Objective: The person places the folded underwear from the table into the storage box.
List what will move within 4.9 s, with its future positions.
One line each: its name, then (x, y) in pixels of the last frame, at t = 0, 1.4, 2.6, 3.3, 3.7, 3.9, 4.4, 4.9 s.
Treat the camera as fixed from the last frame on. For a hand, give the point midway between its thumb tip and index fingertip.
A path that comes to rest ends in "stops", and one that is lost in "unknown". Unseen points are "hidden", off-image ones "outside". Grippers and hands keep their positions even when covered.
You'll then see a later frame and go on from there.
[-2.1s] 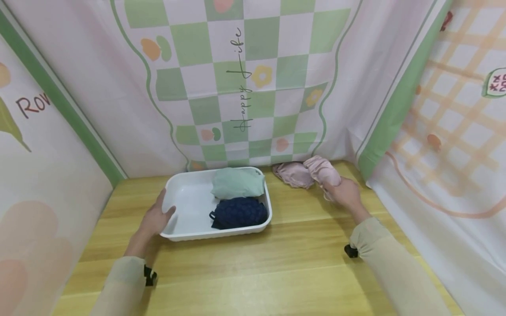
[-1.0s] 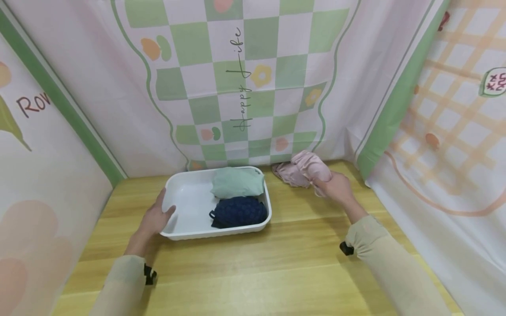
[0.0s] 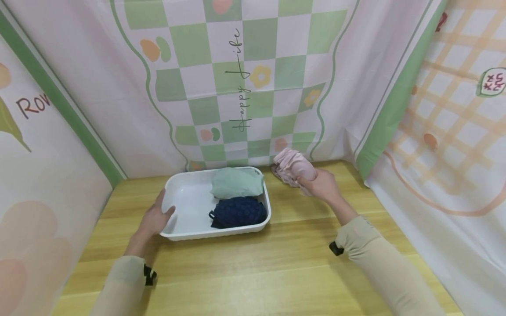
pink satin folded underwear: (295, 165) (273, 166) (252, 169) (239, 170) (233, 169) (230, 170) (222, 172) (212, 173)
right hand: (314, 181) (290, 181) (272, 182) (260, 183) (255, 183) (253, 183) (244, 184) (235, 185)

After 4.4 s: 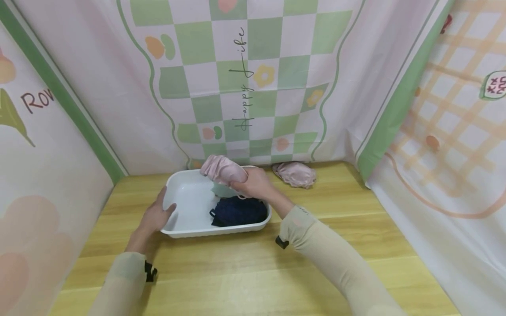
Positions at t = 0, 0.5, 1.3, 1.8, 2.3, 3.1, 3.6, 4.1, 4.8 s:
pink satin folded underwear: (224, 170) (214, 172) (200, 176) (194, 179) (187, 182) (186, 189) (192, 199) (196, 199) (196, 199)
right hand: (246, 183) (236, 184) (224, 188) (218, 189) (213, 190) (212, 193) (210, 188) (210, 183) (215, 180)

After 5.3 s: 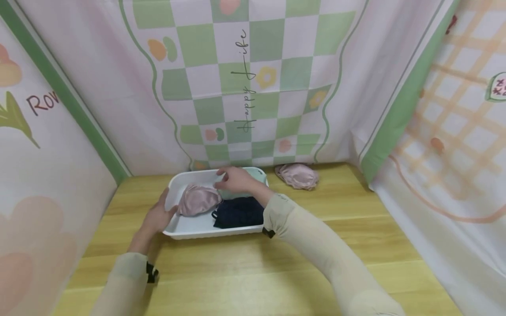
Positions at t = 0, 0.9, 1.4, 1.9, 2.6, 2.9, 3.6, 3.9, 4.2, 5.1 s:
right hand: (225, 180) (246, 174) (259, 170) (269, 167) (285, 164) (291, 164) (301, 165) (304, 166) (307, 168) (310, 169)

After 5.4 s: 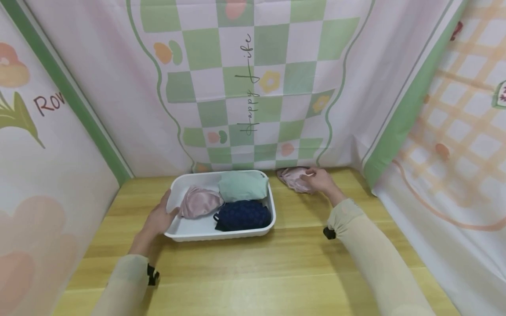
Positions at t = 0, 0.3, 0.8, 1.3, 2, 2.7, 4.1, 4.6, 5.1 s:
pink satin folded underwear: (296, 180) (296, 179) (296, 177) (295, 175) (291, 178) (290, 183) (298, 182) (292, 177) (277, 175)
right hand: (314, 174) (314, 174) (317, 173) (315, 175) (310, 183) (309, 188) (314, 185) (308, 179) (297, 176)

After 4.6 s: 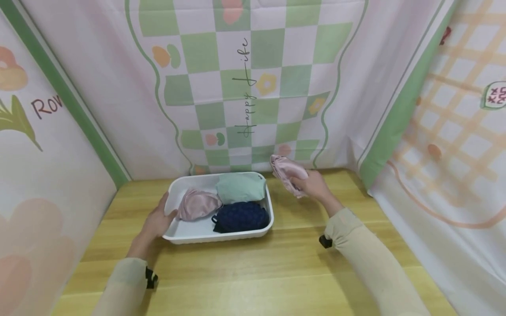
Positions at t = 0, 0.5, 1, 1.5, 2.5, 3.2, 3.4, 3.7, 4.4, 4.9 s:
pink satin folded underwear: (289, 174) (277, 169) (266, 170) (253, 170) (231, 171) (217, 174) (213, 175) (208, 177) (198, 181) (196, 183)
right hand: (305, 180) (294, 177) (284, 177) (272, 177) (253, 178) (241, 181) (238, 182) (232, 183) (221, 184) (218, 186)

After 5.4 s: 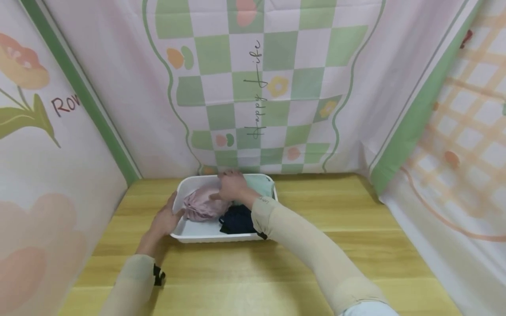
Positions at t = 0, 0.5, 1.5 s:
left hand: (189, 199) (188, 196) (193, 186)
right hand: (224, 186) (233, 183) (252, 189)

